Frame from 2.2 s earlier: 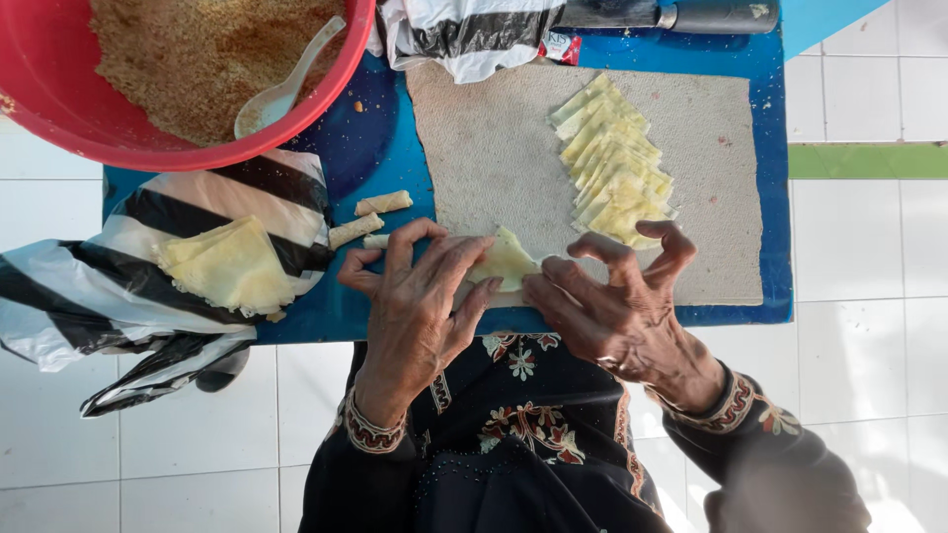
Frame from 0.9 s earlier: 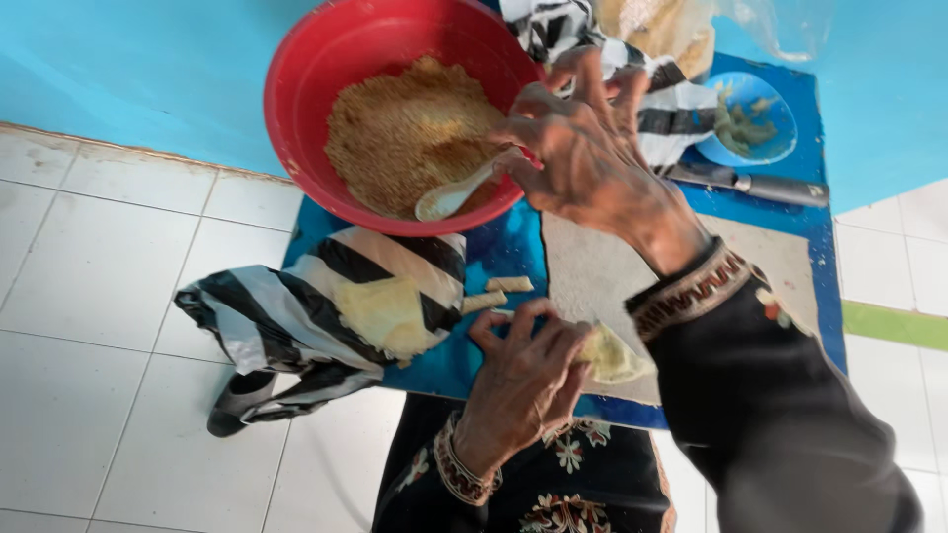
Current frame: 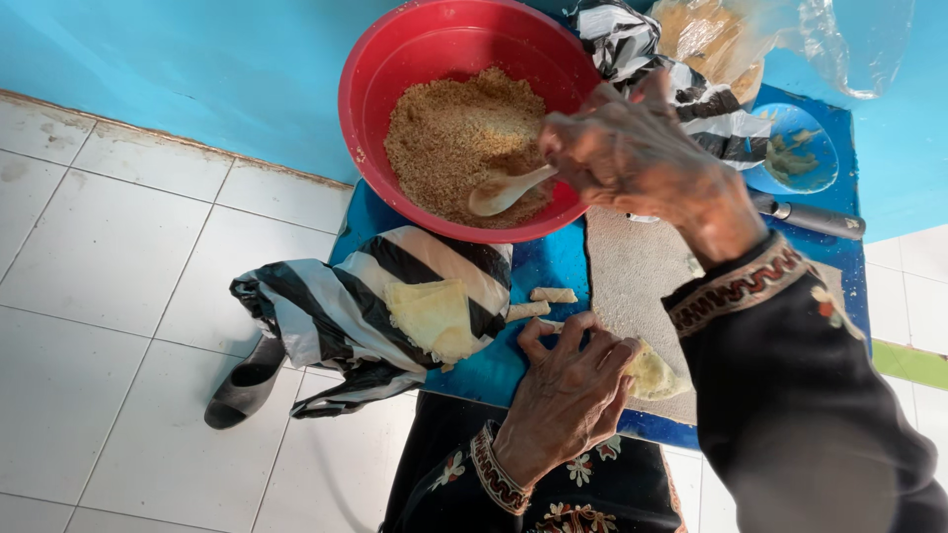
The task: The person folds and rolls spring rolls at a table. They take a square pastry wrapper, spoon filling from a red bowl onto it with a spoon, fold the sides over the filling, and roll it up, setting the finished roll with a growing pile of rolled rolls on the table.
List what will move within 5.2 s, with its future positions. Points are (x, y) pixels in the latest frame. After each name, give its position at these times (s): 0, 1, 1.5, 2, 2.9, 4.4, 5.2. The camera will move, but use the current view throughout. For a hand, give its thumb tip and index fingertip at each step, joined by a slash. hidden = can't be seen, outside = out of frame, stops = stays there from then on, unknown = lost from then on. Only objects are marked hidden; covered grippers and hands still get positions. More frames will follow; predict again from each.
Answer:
white plastic soup spoon: (511, 188) (627, 209) (671, 368) (665, 381) (535, 178) (664, 370) (676, 355)
left hand: (626, 388)/(634, 349) (624, 389)/(633, 351) (611, 397)/(611, 373) (610, 399)/(609, 378) (607, 399)/(615, 375) (626, 397)/(618, 361) (627, 386)/(621, 358)
right hand: (558, 171)/(556, 167) (685, 190)/(669, 190) (724, 367)/(720, 357) (718, 385)/(721, 376) (593, 203)/(587, 193) (731, 381)/(716, 374) (754, 369)/(732, 356)

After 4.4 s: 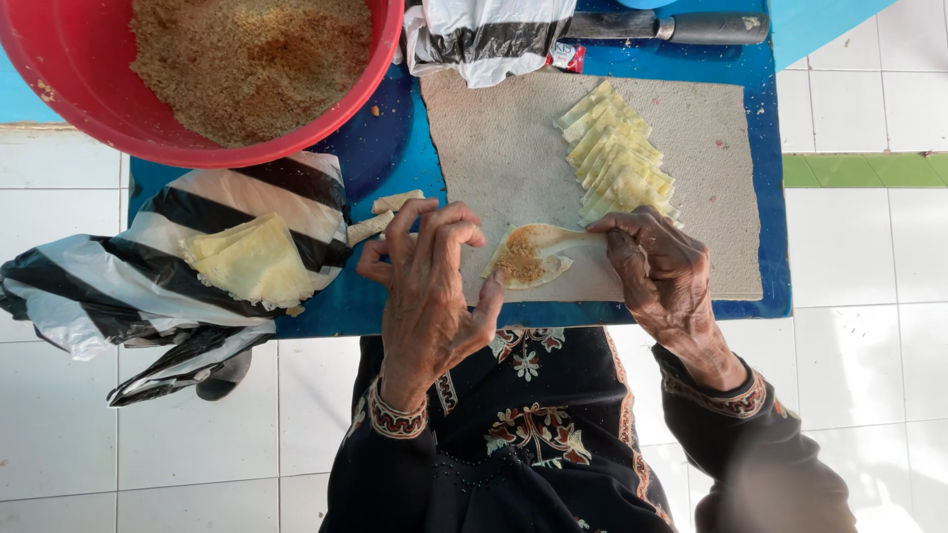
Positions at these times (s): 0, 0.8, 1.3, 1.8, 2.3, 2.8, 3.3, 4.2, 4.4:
white plastic soup spoon: (555, 238) (562, 219) (302, 107) (288, 107) stops
left hand: (502, 276)/(475, 241) (499, 265)/(477, 237) (480, 255)/(470, 241) (484, 292)/(484, 268) (487, 279)/(485, 271) (503, 279)/(501, 270) (511, 297)/(509, 275) (498, 299)/(499, 273) (502, 298)/(499, 272)
right hand: (614, 232)/(599, 229) (629, 213)/(610, 204) (376, 127)/(321, 62) (572, 274)/(573, 252) (568, 275)/(568, 260) (555, 287)/(548, 267) (543, 285)/(545, 268) (557, 315)/(529, 283) (555, 302)/(546, 277)

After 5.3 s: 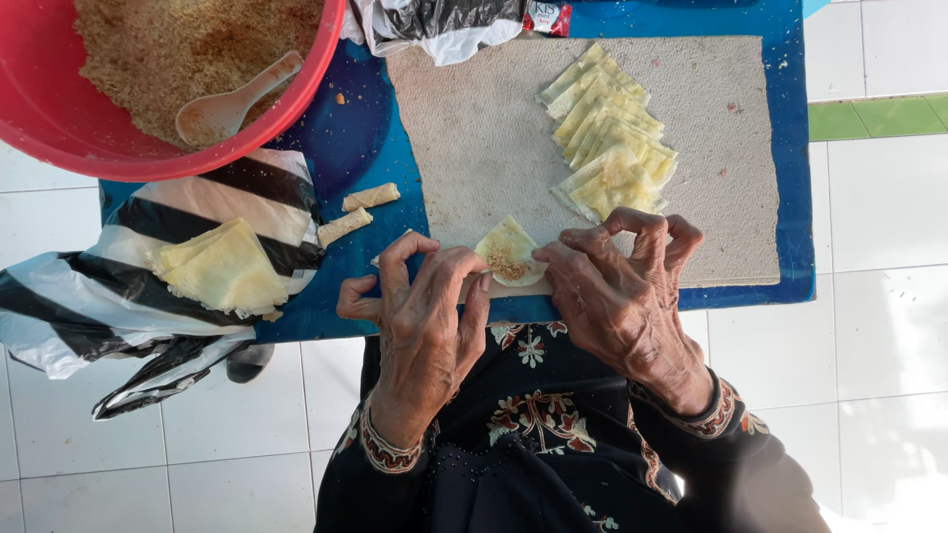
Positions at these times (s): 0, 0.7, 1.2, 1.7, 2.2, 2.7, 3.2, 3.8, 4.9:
pale yellow pastry wrapper: (510, 255) (503, 245) (503, 242) (503, 242) (502, 240) (502, 236) stops
left hand: (486, 280)/(481, 262) (484, 283)/(486, 264) (484, 277)/(486, 268) (480, 279)/(487, 258) (488, 270)/(487, 255) (491, 269)/(493, 250) (492, 258)/(496, 239) (498, 256)/(497, 240) (484, 258)/(498, 242)
right hand: (551, 279)/(544, 250) (508, 277)/(511, 257) (513, 279)/(509, 259) (516, 292)/(507, 261) (516, 283)/(509, 253) (522, 264)/(515, 247) (523, 262)/(514, 242) (523, 266)/(522, 248) (532, 257)/(525, 239)

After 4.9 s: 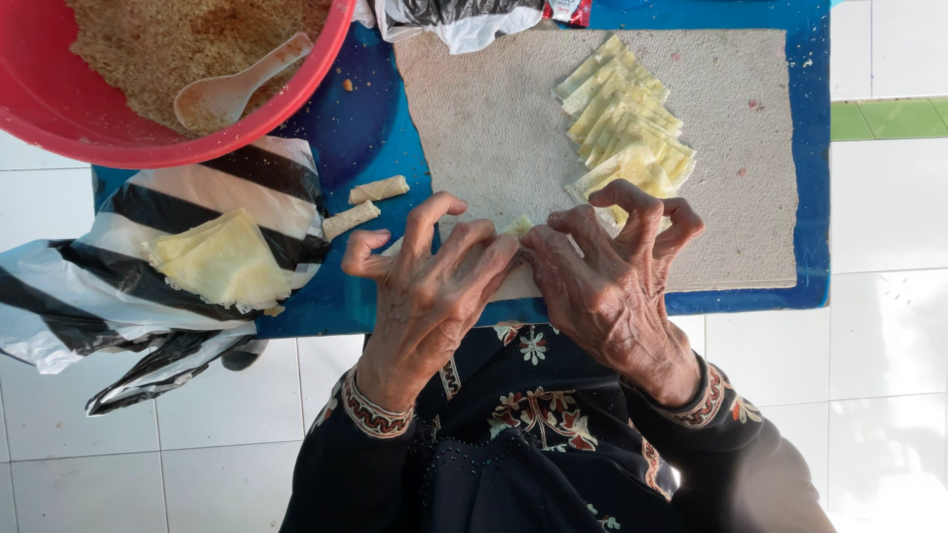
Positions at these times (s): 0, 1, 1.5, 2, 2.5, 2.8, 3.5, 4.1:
pale yellow pastry wrapper: (520, 232) (519, 203) (524, 193) (440, 191) (349, 188) stops
pale yellow pastry wrapper: hidden hidden hidden (632, 189) (625, 184) (647, 183) (542, 224) (541, 247)
left hand: (493, 256)/(509, 240) (444, 242)/(453, 194) (433, 238)/(409, 194) (470, 311)/(479, 282) (506, 260)/(505, 215) (605, 239)/(619, 186) (525, 227)/(490, 161) (508, 265)/(508, 232)
right hand: (542, 256)/(536, 238) (512, 256)/(538, 189) (535, 214)/(539, 174) (497, 301)/(496, 265) (652, 219)/(663, 196) (670, 205)/(676, 187) (582, 233)/(564, 213) (592, 252)/(573, 233)

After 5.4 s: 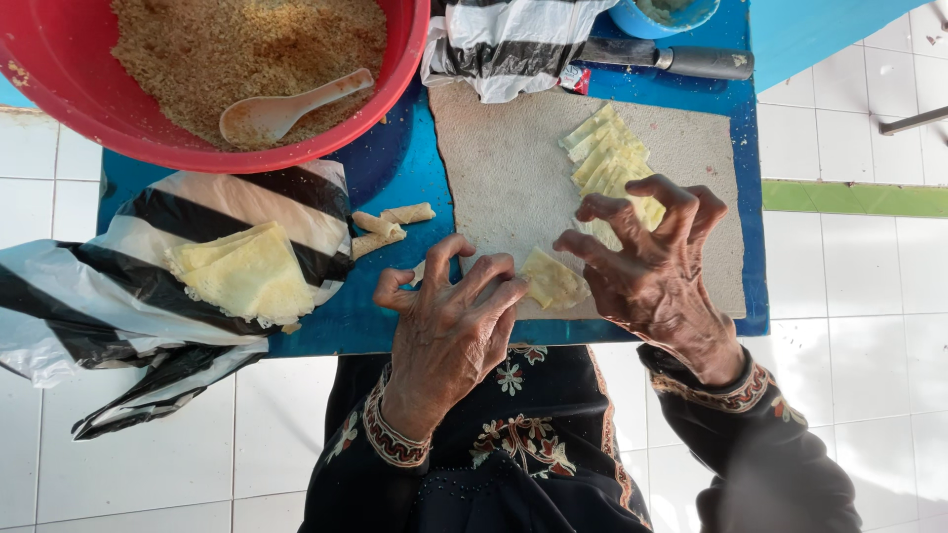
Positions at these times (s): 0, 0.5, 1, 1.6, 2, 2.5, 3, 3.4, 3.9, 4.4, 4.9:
white plastic soup spoon: (292, 110) (292, 110) (266, 81) (260, 61) (328, 4) (335, 24) (562, 200) (587, 272) (577, 278) (577, 279) (448, 92)
pale yellow pastry wrapper: (550, 281) (544, 274) (521, 269) (528, 267) (531, 266) (529, 269) (549, 279) stops
left hand: (513, 304)/(521, 290) (517, 292)/(518, 282) (514, 292)/(513, 273) (515, 292)/(510, 272) (516, 290)/(510, 273) (521, 288)/(515, 273) (521, 288)/(515, 280) (514, 304)/(518, 280) (517, 307)/(505, 284) stops
right hand: (581, 263)/(557, 248) (520, 170)/(504, 144) (323, 48)/(318, 38) (325, 48)/(334, 33) outside/(425, 23) (404, 0)/(412, 22) (609, 194)/(608, 182) (631, 271)/(633, 260) (608, 293)/(613, 278) (619, 310)/(617, 293) (514, 125)/(499, 95)

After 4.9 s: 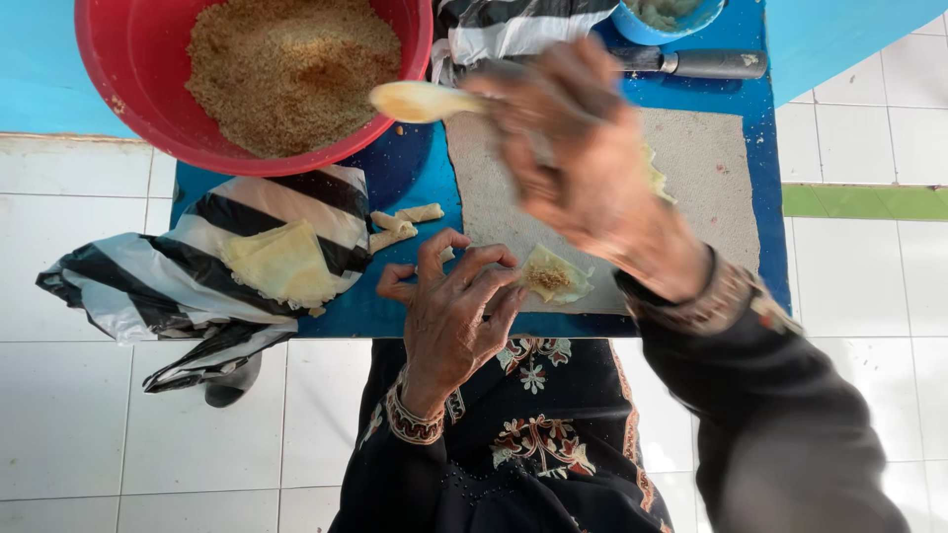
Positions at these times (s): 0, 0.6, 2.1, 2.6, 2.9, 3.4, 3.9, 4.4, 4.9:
white plastic soup spoon: (440, 101) (329, 140) stops
pale yellow pastry wrapper: (552, 277) (553, 278) (550, 275) (548, 267) (543, 262) stops
left hand: (522, 293)/(511, 281) (523, 284)/(509, 284) (536, 307)/(540, 284) (540, 307)/(537, 282) (538, 295)/(539, 275) (536, 298)/(542, 277) (540, 296)/(541, 277) (530, 289)/(535, 273) (530, 281)/(533, 263)
right hand: (500, 127)/(479, 100) (593, 279)/(593, 257) (559, 314)/(554, 276) (547, 304)/(557, 275) (555, 291)/(553, 272) (552, 287)/(551, 268) (553, 290)/(555, 271) (555, 293)/(553, 267) (559, 285)/(553, 256)

